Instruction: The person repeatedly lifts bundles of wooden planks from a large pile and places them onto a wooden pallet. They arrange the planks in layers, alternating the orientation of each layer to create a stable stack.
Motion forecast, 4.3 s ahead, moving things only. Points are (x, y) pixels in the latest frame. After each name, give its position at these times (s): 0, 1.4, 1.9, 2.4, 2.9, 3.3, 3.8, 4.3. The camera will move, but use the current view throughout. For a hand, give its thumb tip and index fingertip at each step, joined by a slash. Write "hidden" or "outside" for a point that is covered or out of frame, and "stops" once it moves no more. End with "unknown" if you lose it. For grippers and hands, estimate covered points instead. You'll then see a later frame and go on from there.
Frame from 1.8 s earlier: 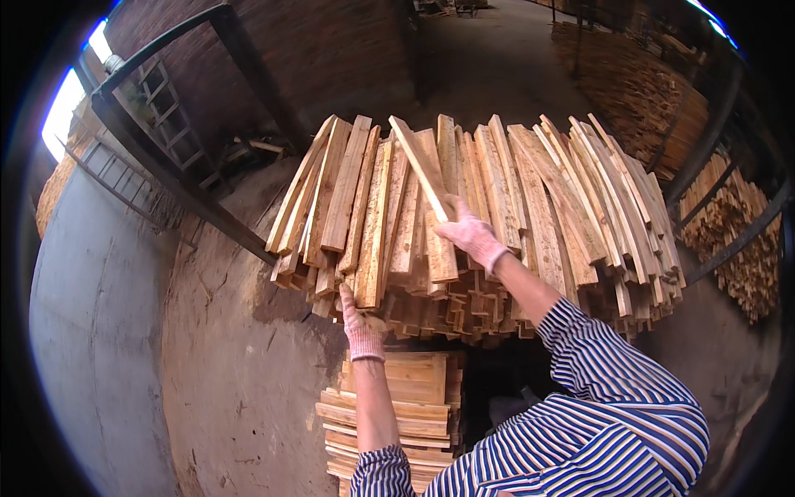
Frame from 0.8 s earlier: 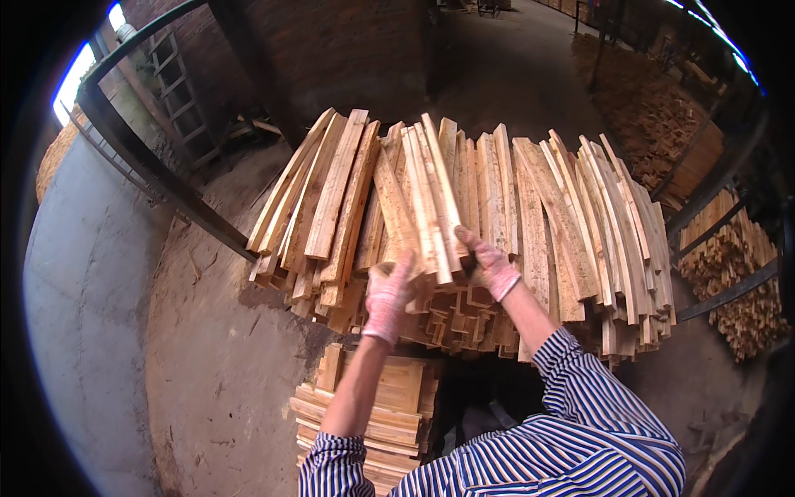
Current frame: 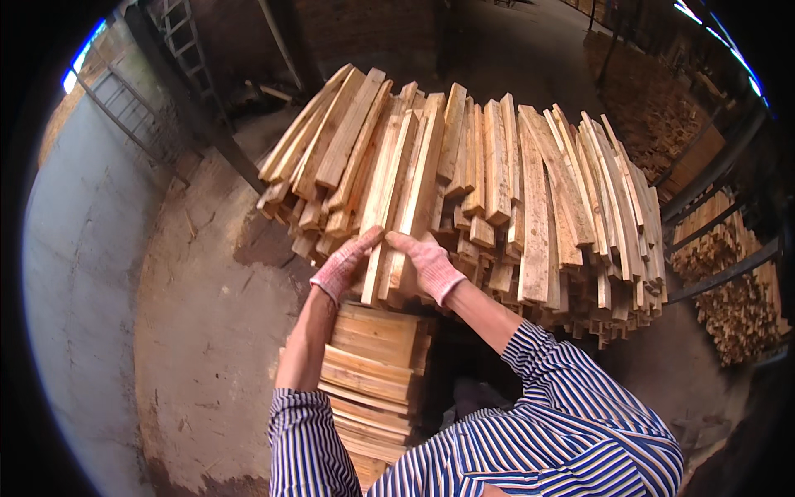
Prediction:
bundle of wooden planks: (402, 201) (318, 390) (358, 361) (360, 352) stops
pale wooden plank: hidden hidden (332, 446) (332, 446) (330, 455) (336, 456) (338, 455) (315, 492)
left hand: (377, 231)/(385, 235) (331, 416)/(348, 405) (365, 390)/(357, 390) (331, 482)/outside (331, 494)/(331, 496) (331, 482)/(327, 495) outside (326, 496)/outside
right hand: (404, 232)/(403, 236) (336, 415)/(332, 381) (377, 349)/(376, 328) (341, 466)/(331, 448) (340, 464)/(327, 444) (351, 464)/(332, 445) (352, 463)/(332, 445) outside/(319, 486)

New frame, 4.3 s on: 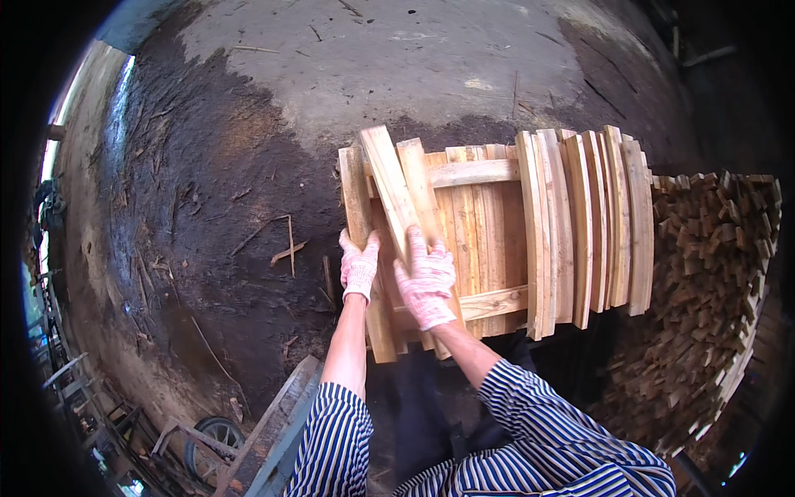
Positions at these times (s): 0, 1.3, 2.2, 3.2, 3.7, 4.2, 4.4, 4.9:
pale wooden plank: (404, 224) (398, 251) (398, 251) (398, 251) (398, 251) (398, 251) (398, 251) hidden
whitish wooden plank: (534, 234) (543, 232) (540, 217) (462, 238) stops
golden wooden plank: hidden hidden (566, 225) (582, 221) (569, 216) (488, 233) stops
thin wooden plank: hidden hidden hidden (620, 217) (620, 217) (620, 217) (618, 219) (554, 220)
left hand: (377, 238)/(343, 232) (352, 237)/(335, 221) (346, 238)/(334, 225) (343, 238)/(332, 226) (341, 239)/(332, 228) (342, 239)/(334, 229) (343, 238)/(333, 225) (345, 234)/(313, 230)
right hand: (402, 262)/(419, 226) (521, 234)/(557, 213) (523, 236)/(539, 205) (576, 214)/(595, 205) (558, 219)/(583, 196) (470, 241)/(489, 211) (584, 226)/(602, 206) (562, 245)/(574, 211)

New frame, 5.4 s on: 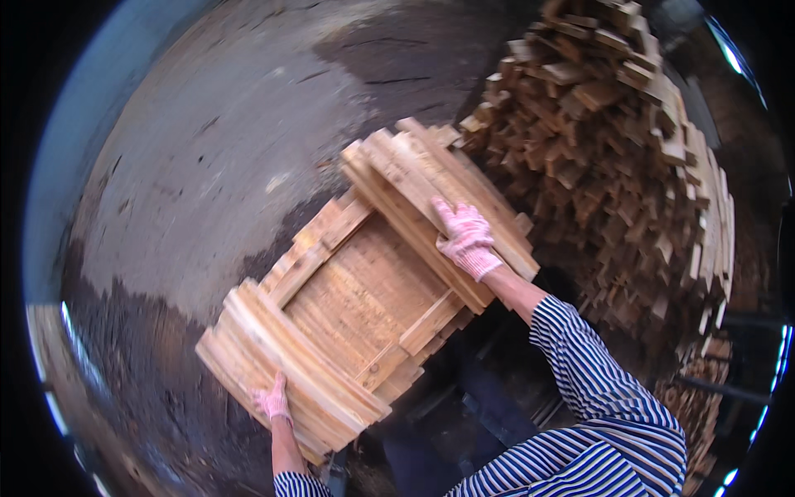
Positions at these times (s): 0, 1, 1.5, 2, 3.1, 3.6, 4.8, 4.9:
knotty wooden plank: (450, 205) (328, 332) (328, 332) (338, 317) (339, 324) stops
orange-brown wooden plank: (416, 230) (394, 245) (406, 236) (411, 245) (371, 263) (365, 298) (357, 307) (357, 307)
left hand: (282, 375)/(246, 390) (288, 367)/(249, 383) (285, 368)/(246, 384) (288, 367)/(247, 383) (289, 371)/(246, 386) (227, 383)/(226, 384) (242, 379)/(219, 383) (246, 377)/(219, 378)
right hand: (442, 240)/(437, 202) (413, 261)/(405, 242) (413, 271)/(412, 238) (345, 342)/(344, 314) (384, 295)/(385, 264) (367, 301)/(379, 275) (359, 302)/(374, 273) (369, 288)/(377, 259)

